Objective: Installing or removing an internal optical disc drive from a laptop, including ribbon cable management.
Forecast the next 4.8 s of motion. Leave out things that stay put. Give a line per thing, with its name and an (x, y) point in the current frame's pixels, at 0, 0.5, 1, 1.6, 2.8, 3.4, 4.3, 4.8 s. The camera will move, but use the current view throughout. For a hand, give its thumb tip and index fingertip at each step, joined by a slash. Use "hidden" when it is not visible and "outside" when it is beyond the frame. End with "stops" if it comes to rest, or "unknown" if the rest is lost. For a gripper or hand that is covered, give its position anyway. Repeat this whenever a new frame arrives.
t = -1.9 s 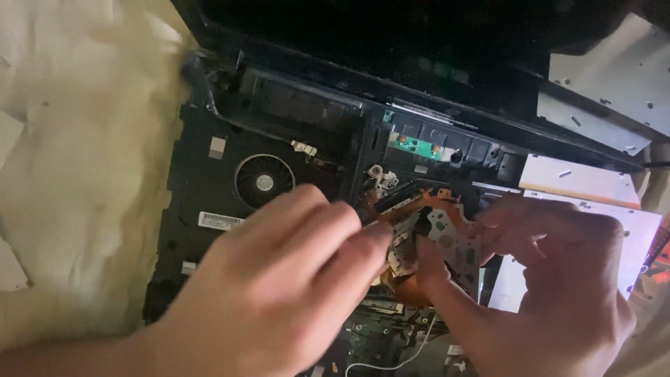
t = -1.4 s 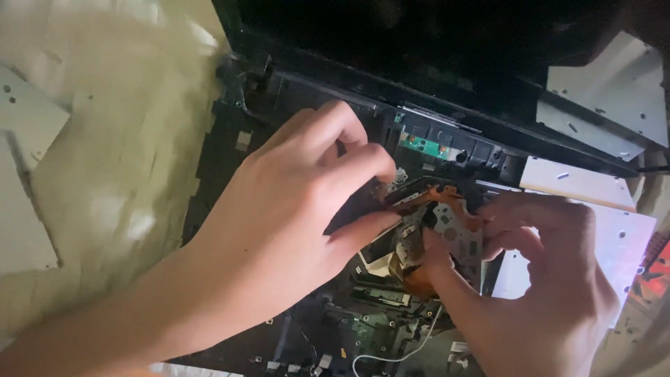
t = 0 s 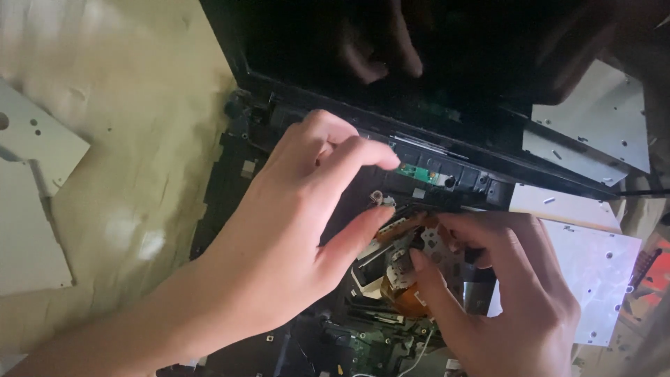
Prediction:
optical laser and spindle assembly with orange ribbon cables: (419, 257) (424, 261) (419, 247) (415, 238) (384, 228) (421, 251) (424, 260) (422, 257)
left hand: (385, 207)/(389, 176) (395, 222)/(396, 153) (388, 208)/(378, 162) (365, 176)/(361, 157) (319, 169)/(346, 144) (400, 218)/(389, 157) (388, 290)/(387, 292) (404, 305)/(396, 300)
right hand: (421, 247)/(443, 219) (426, 253)/(443, 224) (380, 260)/(374, 250) (377, 211)/(399, 178) unknown

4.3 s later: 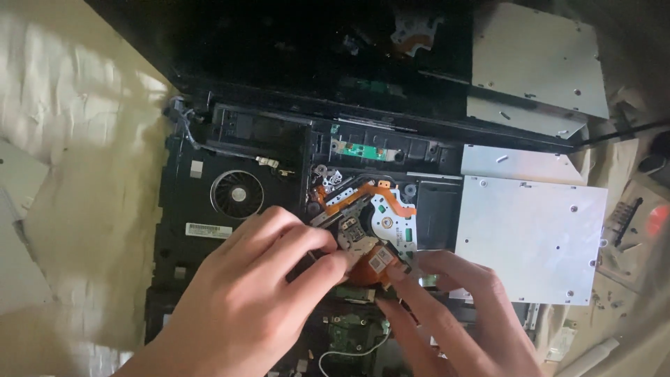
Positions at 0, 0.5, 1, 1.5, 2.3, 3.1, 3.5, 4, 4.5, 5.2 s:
optical laser and spindle assembly with orange ribbon cables: (372, 228) (368, 225) (366, 223) (368, 222) (372, 222) (386, 223) (387, 221) (380, 224) (378, 214) (398, 220)
left hand: (334, 260)/(333, 262) (347, 272)/(339, 268) (337, 269)/(336, 264) (331, 268)/(332, 248) (319, 248)/(332, 229) (323, 244)/(348, 239) (318, 244)/(333, 260) (306, 248)/(323, 274) (320, 244)/(332, 243) (329, 228)/(343, 235)
right hand: (390, 309)/(391, 270) (376, 299)/(389, 263) (366, 287)/(403, 250) (388, 291)/(391, 265) (366, 294)/(374, 250) (360, 293)/(379, 242) (375, 286)/(391, 248) (373, 285)/(386, 251) (378, 277)/(373, 258) (382, 275)/(379, 261)

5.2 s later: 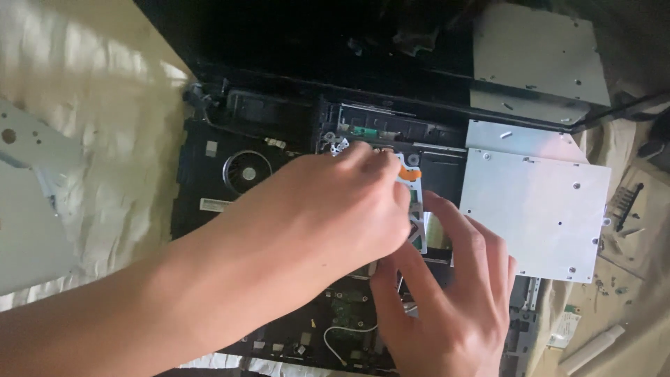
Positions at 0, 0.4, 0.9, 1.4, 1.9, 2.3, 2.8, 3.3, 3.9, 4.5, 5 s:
optical laser and spindle assembly with orange ribbon cables: (409, 196) (398, 197) (389, 196) (390, 198) (391, 197) (392, 197) (392, 198) (384, 197) (379, 193) (372, 190) (377, 186)
left hand: (343, 206)/(357, 212) (344, 223)/(361, 200) (351, 220)/(347, 212) (353, 218)/(353, 213) (352, 226)/(351, 214) (352, 224)/(345, 216) (352, 222)/(349, 215) (349, 226)/(347, 212) (349, 216)/(333, 220) (347, 230)/(353, 209) (347, 219)/(362, 194)
right hand: (394, 247)/(392, 232) (397, 243)/(385, 214) (399, 244)/(386, 220) (396, 244)/(383, 222) (391, 249)/(369, 224) (375, 256)/(364, 226) (371, 270)/(365, 228) (364, 272)/(359, 229) (384, 247)/(381, 230) (389, 247)/(396, 221) (385, 250)/(401, 206)

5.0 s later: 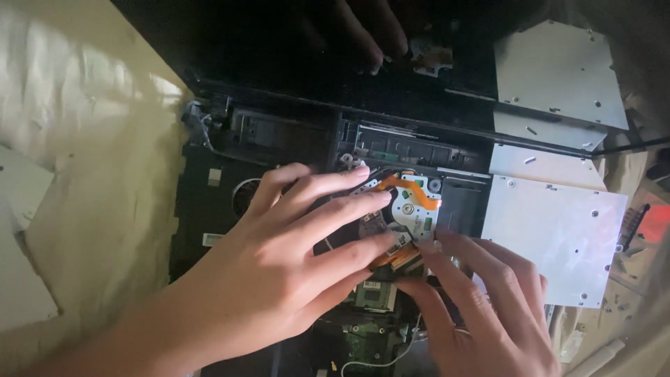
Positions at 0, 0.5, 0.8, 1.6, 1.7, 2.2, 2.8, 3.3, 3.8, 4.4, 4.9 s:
optical laser and spindle assembly with orange ribbon cables: (393, 219) (399, 224) (399, 226) (402, 230) (404, 232) (400, 219) (398, 223) (395, 241) (395, 241) (395, 241) (403, 253)
silver optical disc drive with black tray: (523, 228) (523, 228) (523, 228) (523, 228) (523, 228) (523, 228) (523, 228) (523, 228) (523, 228) (523, 228) (525, 254)
left hand: (368, 265)/(386, 239) (383, 292)/(389, 239) (380, 307)/(394, 251) (384, 316)/(396, 252) (383, 315)/(392, 248) (355, 258)/(359, 216) (354, 279)/(351, 241) (331, 301)/(372, 203) (327, 297)/(383, 232) (334, 311)/(394, 264) (331, 304)/(396, 272)
right hand: (400, 286)/(420, 242) (439, 289)/(438, 260) (423, 286)/(439, 248) (421, 297)/(466, 247) (422, 301)/(465, 249) (432, 304)/(455, 272) (456, 321)/(472, 283) (467, 352)/(469, 338) (421, 367)/(423, 357) (614, 269)/(629, 245) (613, 272)/(629, 239)

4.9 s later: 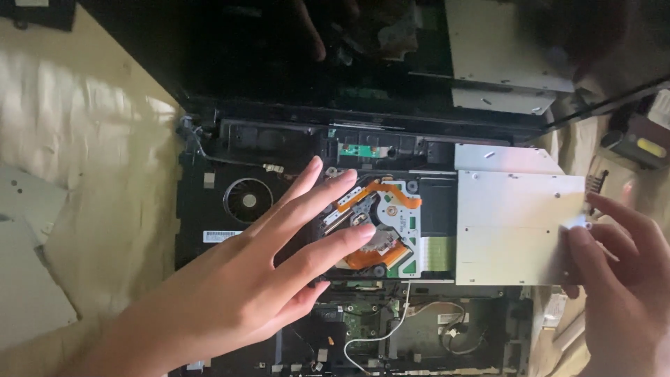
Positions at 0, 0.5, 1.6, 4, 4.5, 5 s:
optical laser and spindle assembly with orange ribbon cables: (377, 225) (380, 225) (385, 256) stops
silver optical disc drive with black tray: (492, 220) (498, 220) (494, 254) stops
left hand: (317, 276)/(362, 230) (314, 270)/(358, 212) (347, 350)/(372, 218) (199, 198)/(165, 240) (168, 167)/(186, 223) (190, 141)/(212, 151)
right hand: (572, 227)/(584, 197) (592, 244)/(603, 199) (587, 270)/(586, 228) unknown

